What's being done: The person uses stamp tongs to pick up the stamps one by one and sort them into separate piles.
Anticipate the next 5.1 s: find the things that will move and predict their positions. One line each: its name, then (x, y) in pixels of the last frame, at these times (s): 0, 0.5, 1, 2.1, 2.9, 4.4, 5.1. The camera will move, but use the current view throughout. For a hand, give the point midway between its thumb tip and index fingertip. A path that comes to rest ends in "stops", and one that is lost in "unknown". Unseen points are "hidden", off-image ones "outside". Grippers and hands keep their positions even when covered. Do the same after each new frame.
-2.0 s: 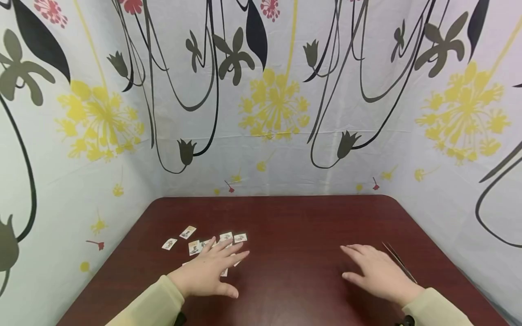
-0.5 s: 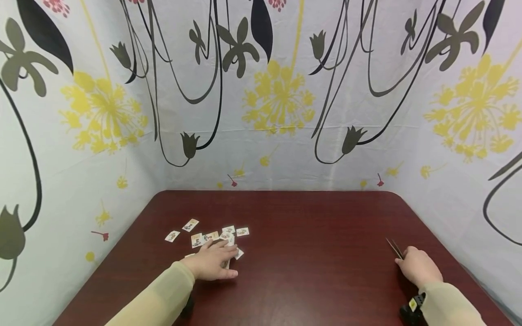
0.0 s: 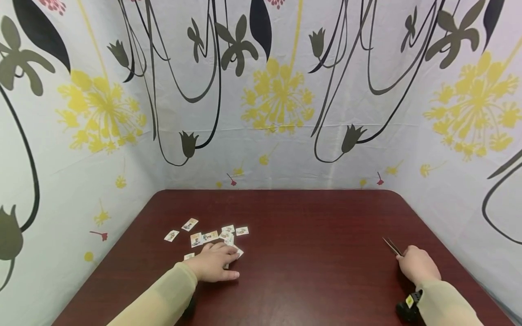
metal stamp tongs: (394, 248) (389, 248) (379, 243) (346, 246) (324, 251) (303, 254) (300, 254)
white stamp with pale picture: (238, 252) (242, 251) (246, 251) (257, 250) (269, 251) (279, 252) (280, 251)
left hand: (245, 265) (249, 266) (253, 268) (264, 269) (276, 269) (285, 270) unknown
right hand: (405, 259) (400, 258) (389, 247) (355, 249) (331, 253) (310, 255) (307, 256)

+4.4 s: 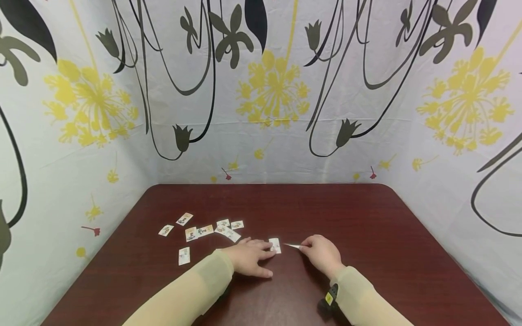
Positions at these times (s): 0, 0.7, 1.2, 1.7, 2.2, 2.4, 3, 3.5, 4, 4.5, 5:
metal stamp tongs: (299, 247) (295, 247) (298, 246) (312, 235) (317, 227) (318, 225) (317, 223) (322, 225) (323, 227) (324, 230) (322, 234)
white stamp with pale picture: (275, 245) (275, 245) (279, 242) (294, 231) (301, 223) (302, 221) stops
right hand: (305, 249) (302, 250) (305, 247) (320, 237) (327, 229) (327, 227) (325, 226) (330, 228) (332, 230) (332, 233) (331, 237)

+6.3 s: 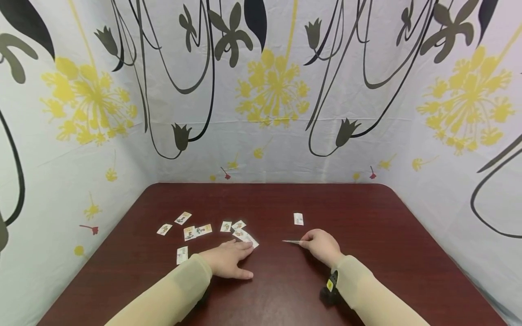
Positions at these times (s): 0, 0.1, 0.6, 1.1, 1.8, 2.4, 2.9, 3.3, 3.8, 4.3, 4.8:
metal stamp tongs: (297, 242) (295, 243) (286, 244) (280, 245) (281, 248) (283, 250) (284, 250) (287, 248) (287, 246) (287, 250) (286, 251)
white stamp with pale picture: (252, 242) (254, 242) (260, 243) (260, 242) (262, 244) (263, 245) stops
right hand: (305, 245) (303, 245) (295, 246) (288, 248) (290, 250) (292, 252) (294, 252) (296, 250) (296, 247) (295, 252) (295, 254)

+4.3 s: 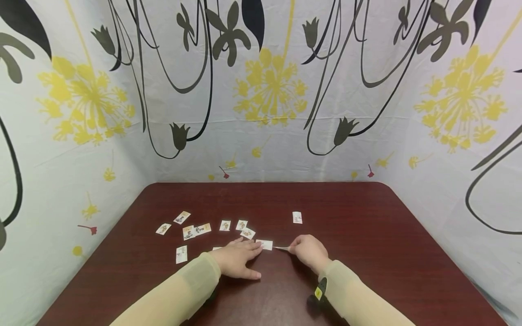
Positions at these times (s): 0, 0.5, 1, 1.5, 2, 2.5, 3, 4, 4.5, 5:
white stamp with pale picture: (265, 245) (266, 245) (268, 246) (269, 246) (269, 246) (269, 247) (269, 247) (270, 247) (270, 246) (275, 242)

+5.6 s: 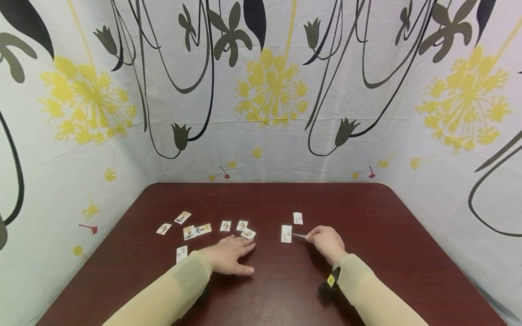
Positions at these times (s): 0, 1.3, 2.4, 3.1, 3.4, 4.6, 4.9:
metal stamp tongs: (303, 236) (318, 222) (319, 224) (312, 235) (300, 238) (279, 245) (278, 245)
white stamp with pale picture: (286, 234) (303, 218) stops
small stamp with reddish figure: (249, 234) (250, 240) hidden (250, 242) (251, 242) (258, 243) (259, 244)
right hand: (312, 239) (327, 225) (329, 228) (321, 237) (309, 240) (288, 247) (286, 248)

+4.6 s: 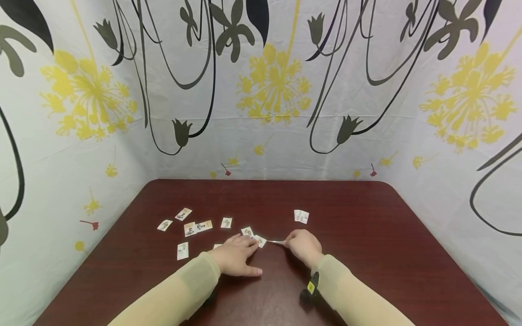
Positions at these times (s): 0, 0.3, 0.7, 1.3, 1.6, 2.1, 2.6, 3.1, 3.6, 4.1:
metal stamp tongs: (280, 243) (279, 243) (277, 243) (281, 243) (279, 243) (280, 246) (286, 246) (285, 245) (290, 244) (301, 241)
small stamp with reddish figure: (259, 241) (260, 241) (261, 242) (262, 243) (262, 242) (262, 243) (267, 244) (266, 243) (271, 242) (283, 239)
right hand: (289, 245) (288, 245) (286, 246) (289, 245) (287, 245) (289, 247) (295, 248) (294, 247) (299, 246) (311, 243)

